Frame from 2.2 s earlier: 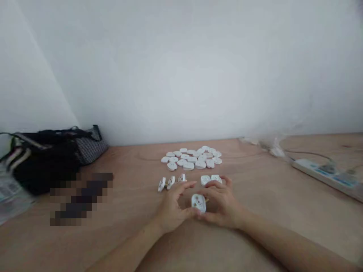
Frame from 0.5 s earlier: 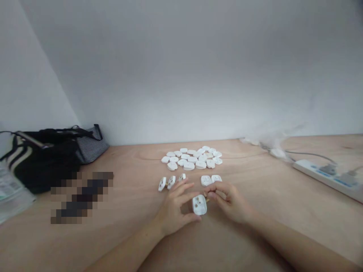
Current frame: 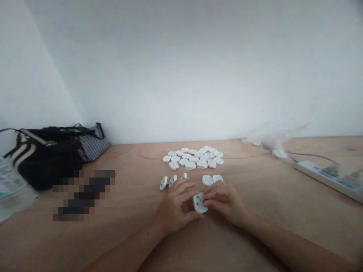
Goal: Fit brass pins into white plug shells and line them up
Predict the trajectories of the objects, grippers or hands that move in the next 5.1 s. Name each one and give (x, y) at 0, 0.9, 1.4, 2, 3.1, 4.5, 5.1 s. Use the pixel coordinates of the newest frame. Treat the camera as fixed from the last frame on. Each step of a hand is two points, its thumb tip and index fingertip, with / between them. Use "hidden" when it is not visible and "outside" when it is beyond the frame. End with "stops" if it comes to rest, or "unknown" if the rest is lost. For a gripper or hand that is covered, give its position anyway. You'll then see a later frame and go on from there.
white plug shell: (200, 202) (200, 201) (201, 200) (200, 177) (195, 178) stops
white plug shell: (208, 180) (208, 180) (208, 180) hidden (208, 200) (211, 192) (210, 193)
left hand: (202, 217)/(201, 193) (204, 216)/(201, 192) (204, 213)/(201, 191) (203, 219)/(205, 200) (200, 210)/(201, 213) (197, 201)/(199, 200) (201, 211)/(200, 214)
right hand: (204, 202)/(204, 202) (202, 200)/(199, 196) (204, 216)/(200, 194) (200, 182)/(201, 173) (206, 214)/(206, 196) (209, 202)/(210, 187) (208, 204)/(209, 188)

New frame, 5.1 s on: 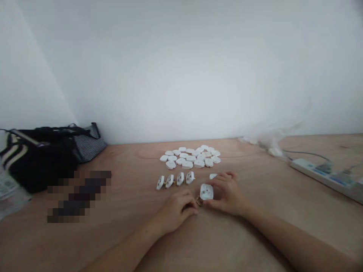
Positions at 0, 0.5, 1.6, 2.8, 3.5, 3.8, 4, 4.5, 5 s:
white plug shell: (206, 192) (202, 200) (200, 205) (194, 194) (198, 200) stops
brass pin: hidden hidden hidden hidden (205, 194) (201, 198) (201, 197) (200, 199) (203, 199)
left hand: (198, 210)/(197, 213) (189, 192)/(188, 188) (197, 196)/(196, 199) (194, 204)/(194, 187) (198, 215)/(199, 193) (199, 212)/(199, 192) stops
right hand: (205, 202)/(206, 187) (201, 215)/(199, 196) (198, 221)/(195, 199) (205, 207)/(204, 205) (209, 191)/(209, 196) (204, 197)/(202, 201) (204, 194)/(203, 198) (202, 199)/(202, 202) (202, 215)/(199, 194)

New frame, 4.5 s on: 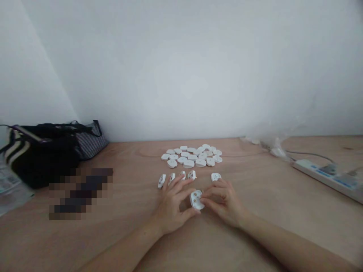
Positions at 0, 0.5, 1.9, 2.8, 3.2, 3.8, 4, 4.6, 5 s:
white plug shell: (197, 199) (200, 199) (200, 175) stops
white plug shell: (216, 177) (216, 177) (210, 194) (203, 201) (203, 201) (205, 195) (211, 188) (208, 192) (207, 194)
brass pin: hidden hidden hidden (197, 198) (199, 202) (202, 195) (207, 188) (204, 192) (203, 195)
left hand: (200, 212)/(199, 193) (201, 212)/(199, 191) (199, 216)/(205, 212) (197, 200)/(198, 199) (199, 202)/(201, 207) (195, 200)/(198, 195) (198, 207)/(204, 199) (199, 204)/(202, 205) (191, 197)/(198, 196)
right hand: (202, 199)/(202, 202) (201, 215)/(199, 194) (211, 204)/(209, 189) (198, 216)/(199, 196) (197, 218)/(198, 199) (202, 206)/(203, 190) (208, 197)/(209, 183) (205, 202)/(205, 186) (204, 206)/(204, 189)

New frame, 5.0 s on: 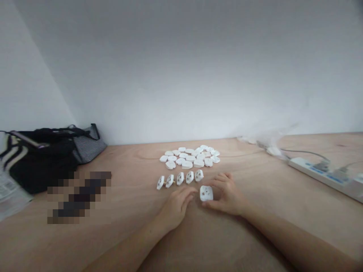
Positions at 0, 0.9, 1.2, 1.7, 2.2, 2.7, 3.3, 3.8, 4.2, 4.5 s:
white plug shell: (206, 193) (200, 203) (199, 204) (200, 202) (199, 200) (199, 204) (199, 203) (198, 202) stops
brass pin: hidden hidden hidden hidden hidden (202, 192) (204, 199) stops
left hand: (192, 196)/(198, 196) (197, 197)/(196, 198) (199, 199)/(198, 201) (203, 224)/(201, 193) (201, 214)/(200, 191) (201, 220)/(201, 195) (201, 218)/(200, 196) (202, 214)/(199, 194) stops
right hand: (205, 204)/(204, 189) (197, 219)/(195, 197) (197, 220)/(195, 197) (201, 222)/(199, 182) (206, 191)/(206, 188) (205, 190)/(206, 193) (210, 200)/(203, 204) (207, 209)/(198, 204) (208, 208)/(201, 199) (206, 217)/(199, 188)

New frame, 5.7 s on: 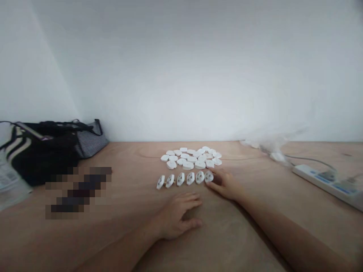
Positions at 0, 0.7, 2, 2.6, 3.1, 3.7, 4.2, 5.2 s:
white plug shell: (161, 182) (161, 182) (161, 180) (188, 197) (192, 199) (184, 191) (158, 183) (160, 181)
white plug shell: (170, 181) (170, 181) (170, 181) (170, 181) (170, 181) (170, 181) (170, 181) (195, 198)
left hand: (201, 226)/(205, 203) (196, 229)/(200, 196) (162, 185)/(165, 174) (190, 208)/(189, 197) (194, 209)/(195, 194) (186, 202)/(187, 186) (161, 191)/(164, 178) (198, 209)/(197, 193)
right hand: (209, 183)/(207, 168) (208, 216)/(198, 195) (207, 221)/(197, 197) unknown

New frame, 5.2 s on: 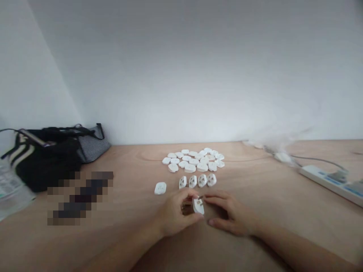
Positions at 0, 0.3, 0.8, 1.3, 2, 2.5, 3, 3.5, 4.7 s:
white plug shell: (198, 206) (199, 206) (175, 185) (171, 188) stops
white plug shell: (183, 182) (183, 182) (183, 182) (183, 182) (194, 205) (198, 207) (198, 205) (196, 206) (183, 185)
left hand: (201, 217)/(200, 200) (202, 217)/(205, 197) (178, 192)/(175, 172) (178, 195)/(180, 172) (195, 215)/(195, 203) (202, 217)/(203, 203) (201, 216)/(207, 204) (198, 216)/(198, 201) (188, 192)/(188, 177)

